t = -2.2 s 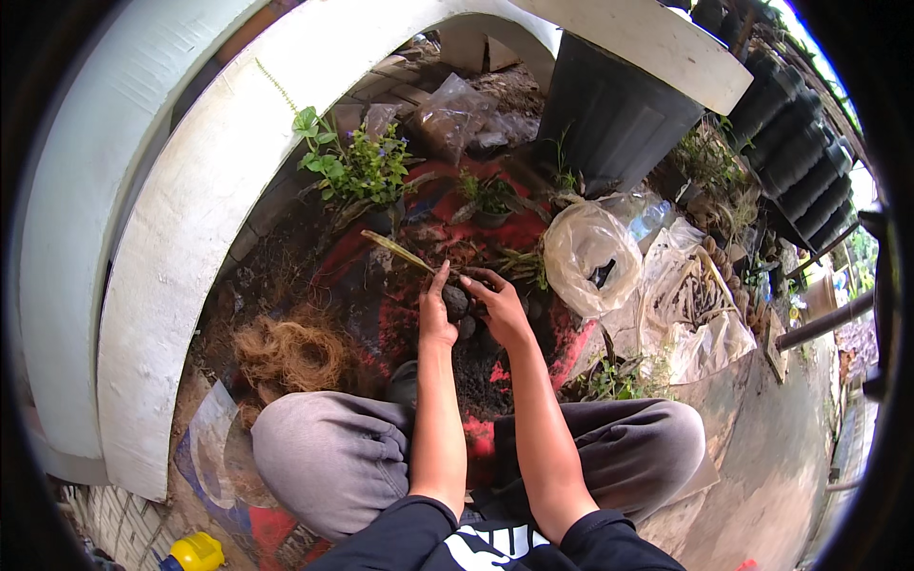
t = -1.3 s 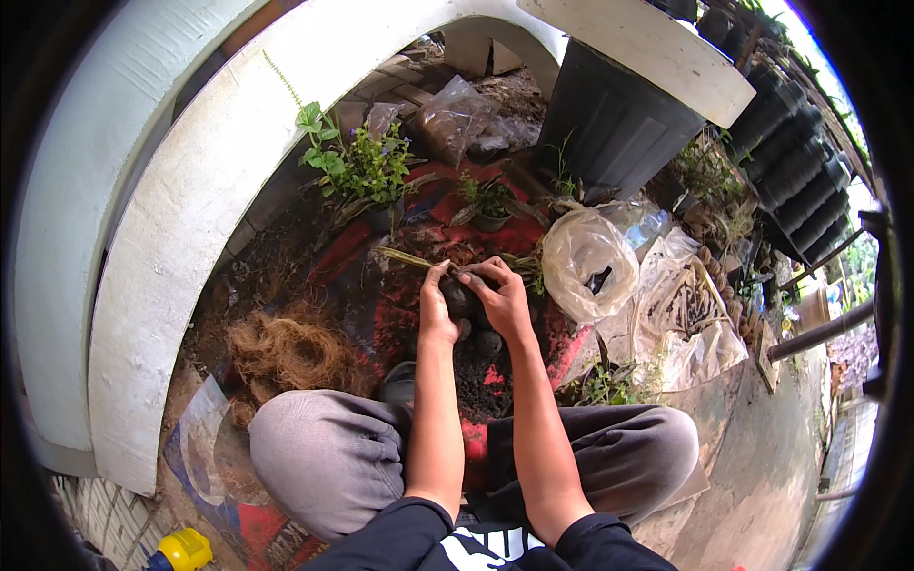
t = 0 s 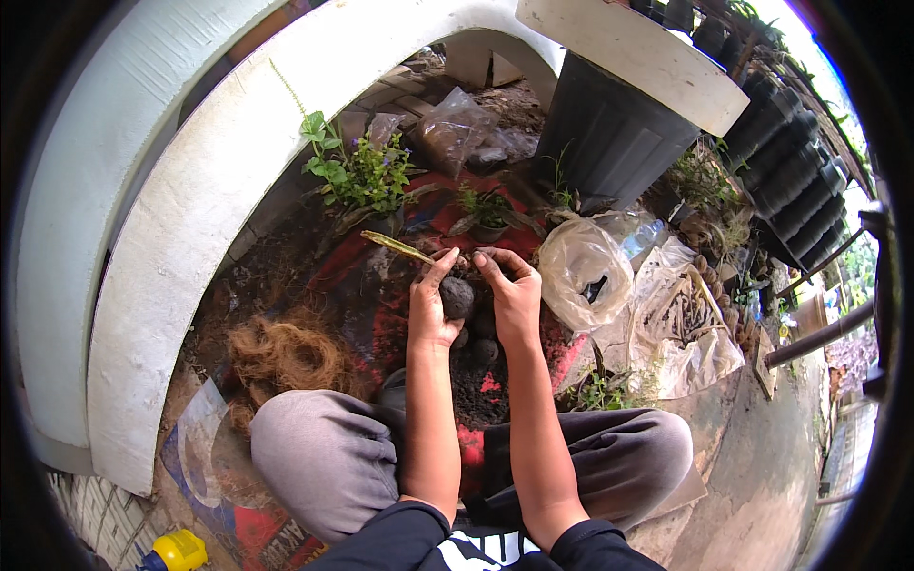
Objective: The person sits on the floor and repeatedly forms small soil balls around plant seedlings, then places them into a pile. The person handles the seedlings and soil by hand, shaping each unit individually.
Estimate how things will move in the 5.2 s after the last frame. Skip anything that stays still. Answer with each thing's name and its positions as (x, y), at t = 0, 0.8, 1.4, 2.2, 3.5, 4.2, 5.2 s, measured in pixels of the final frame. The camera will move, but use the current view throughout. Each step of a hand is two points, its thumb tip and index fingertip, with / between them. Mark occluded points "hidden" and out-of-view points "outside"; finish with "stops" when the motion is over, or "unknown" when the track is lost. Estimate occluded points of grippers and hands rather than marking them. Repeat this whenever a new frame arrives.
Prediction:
left hand: (446, 252)/(453, 250) (425, 241)/(448, 247) (456, 255)/(452, 245) (452, 268)/(446, 261) (425, 257)/(433, 255) (447, 259)/(441, 251) (411, 262)/(438, 269)
right hand: (478, 257)/(477, 252) (461, 273)/(463, 256) (481, 247)/(471, 249) (475, 263)/(473, 265) (453, 274)/(455, 270) (478, 266)/(476, 251) (485, 280)/(483, 284)

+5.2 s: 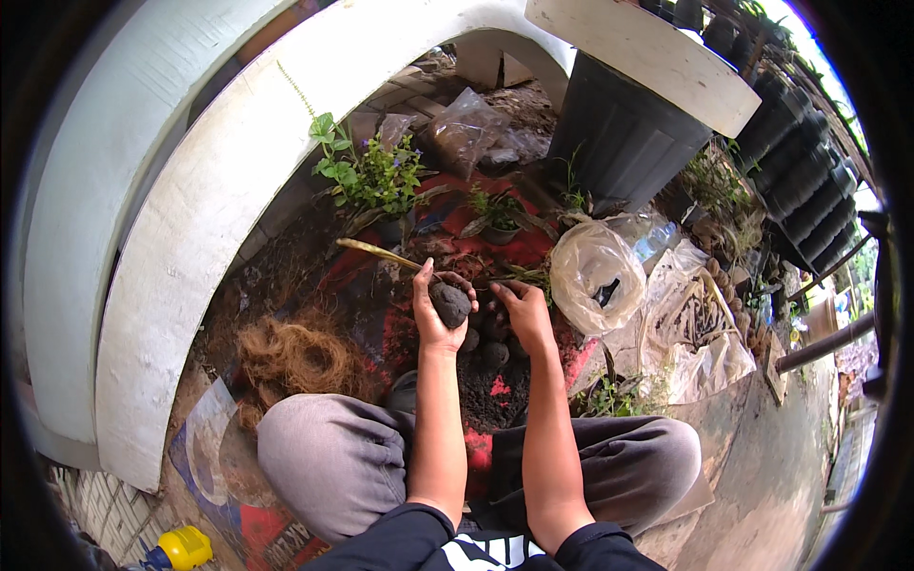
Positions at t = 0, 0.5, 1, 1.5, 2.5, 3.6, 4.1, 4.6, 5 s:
soil ball with a long-leaf seedling: (450, 303) (453, 290) (451, 293) (459, 296) (463, 281) (436, 289) (447, 277) (444, 295) (447, 284)
left hand: (420, 265)/(447, 272) (417, 261)/(451, 265) (417, 255)/(446, 257) (434, 254)/(452, 259) (434, 250)/(462, 243) (417, 252)/(429, 264) (416, 248)/(439, 251) (418, 249)/(441, 270) (419, 249)/(442, 254)
right hand: (496, 283)/(493, 287) (499, 265)/(492, 267) (467, 278)/(468, 269) (466, 271)/(457, 271) (511, 250)/(482, 264) (448, 302)/(457, 268) (444, 313)/(463, 257) (440, 323)/(463, 252) (485, 295)/(486, 245)

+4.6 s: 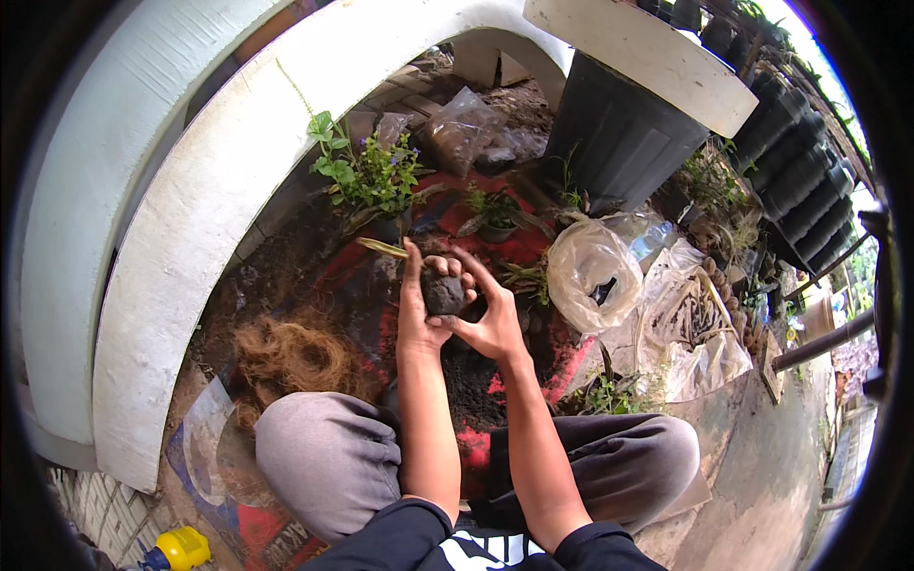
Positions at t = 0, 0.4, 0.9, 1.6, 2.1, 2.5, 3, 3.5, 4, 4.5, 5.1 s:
soil ball with a long-leaf seedling: (443, 293) (446, 281) (458, 296) (464, 283) (459, 293) (445, 294) (450, 286) (447, 296) (457, 298) (449, 293) (458, 288)
left hand: (416, 246)/(440, 267) (417, 247)/(440, 251) (446, 256)/(460, 266) (453, 251)/(463, 253) (456, 262)/(457, 254) (437, 264)/(443, 247) (427, 252)/(441, 244) (412, 261)/(441, 265) (453, 267)/(450, 255) (414, 256)/(444, 259) (431, 255)/(449, 260)
right hand: (438, 321)/(461, 250) (483, 293)/(484, 243) (498, 259)/(492, 244) (465, 285)/(468, 256) (465, 285)/(471, 261) (460, 272)/(464, 254) (479, 259)/(477, 249) (489, 258)/(485, 251) (493, 257)/(487, 250) (498, 256)/(493, 249) (498, 256)/(495, 249)

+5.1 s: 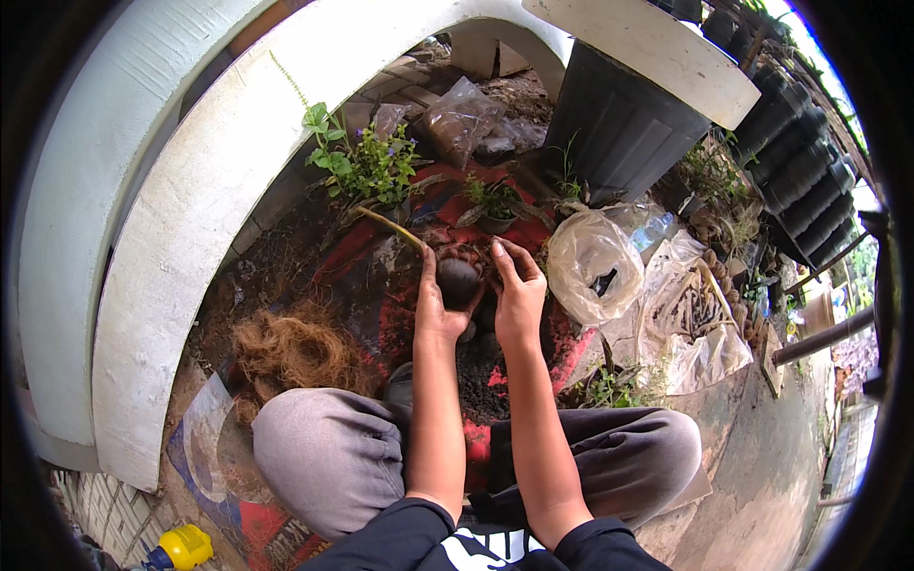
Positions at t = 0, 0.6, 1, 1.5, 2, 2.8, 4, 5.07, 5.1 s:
soil ball with a long-leaf seedling: (457, 280) (463, 271) (448, 289) (442, 275) (451, 278) (459, 277) (463, 286) (509, 280) (507, 282)
left hand: (429, 247)/(447, 251) (435, 245)/(450, 244) (413, 246)/(447, 252) (426, 246)/(435, 243) (440, 245)/(449, 239) (434, 241)/(458, 238) (400, 250)/(461, 245) (477, 240)/(487, 223) (467, 238)/(486, 222)
right hand: (498, 247)/(495, 241) (506, 246)/(502, 240) (485, 251)/(484, 243) (488, 250)/(486, 241) (484, 248)/(485, 237) (464, 264)/(472, 245) (473, 261)/(465, 225) (532, 248)/(518, 246) (527, 247)/(514, 246)

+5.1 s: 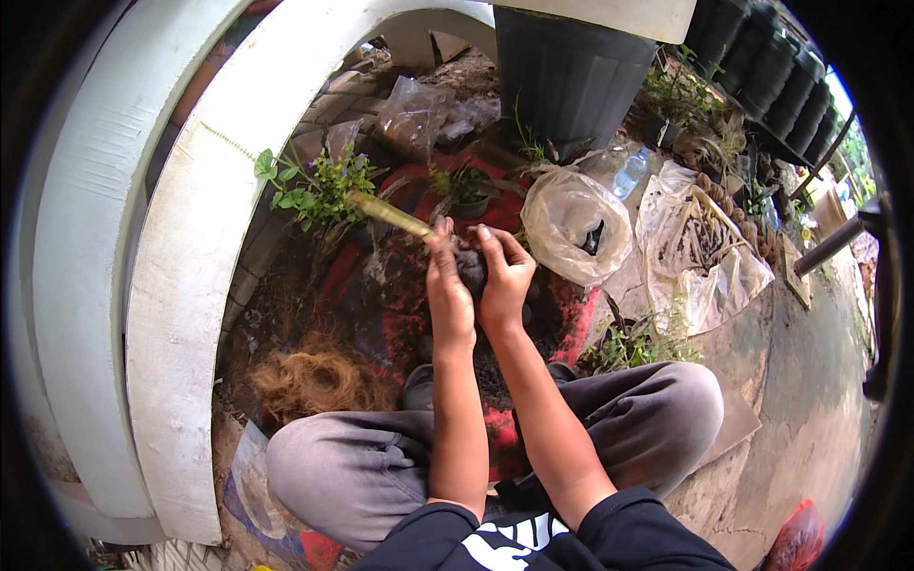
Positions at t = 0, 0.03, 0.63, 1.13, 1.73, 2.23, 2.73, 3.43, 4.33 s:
soil ball with a long-leaf seedling: (468, 268) (467, 272) (440, 280) (442, 279) (455, 298) (448, 287) (440, 290) (444, 285) (451, 273)
left hand: (418, 241)/(436, 218) (409, 242)/(435, 217) (398, 252)/(439, 233) (394, 250)/(395, 244) (363, 267)/(421, 244) (380, 256)/(418, 244) (383, 268)/(430, 254) (386, 261)/(434, 229) (434, 251)/(442, 237)
right hand: (483, 230)/(470, 232) (478, 231)/(467, 232) (423, 290)/(419, 264) (445, 245)/(441, 244) (448, 258)/(425, 257) (438, 251)/(436, 257) (413, 281)/(419, 277) (417, 281)/(421, 271) (485, 212)/(482, 200)

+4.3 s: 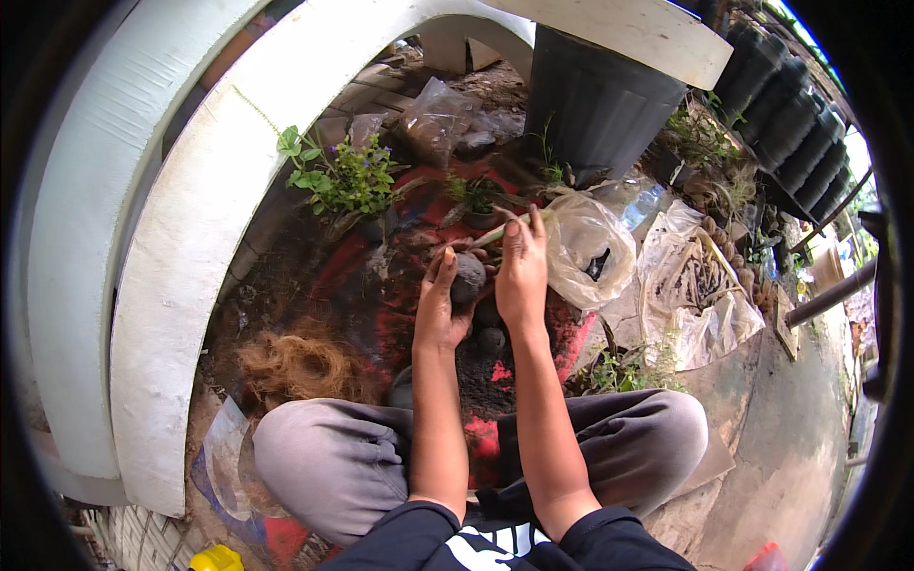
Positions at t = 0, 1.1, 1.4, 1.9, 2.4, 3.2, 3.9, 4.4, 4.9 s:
soil ball with a long-leaf seedling: (466, 277) (468, 279) (459, 288) (463, 284) (465, 291) (466, 286) (453, 296) (451, 291) (443, 298)
left hand: (453, 253)/(461, 241) (417, 245)/(440, 221) (397, 245)/(431, 219) (392, 248)/(441, 232) (385, 258)/(415, 233) (437, 251)/(476, 254) (377, 257)/(422, 239) (407, 255)/(453, 247) (420, 273)/(437, 273)
right hand: (510, 223)/(505, 211) (479, 247)/(471, 253) (459, 250)/(442, 249) (483, 245)/(462, 233) (453, 263)/(453, 268) (470, 262)/(460, 266) (450, 268)/(443, 266) (462, 254)/(454, 243) (499, 284)/(501, 280)

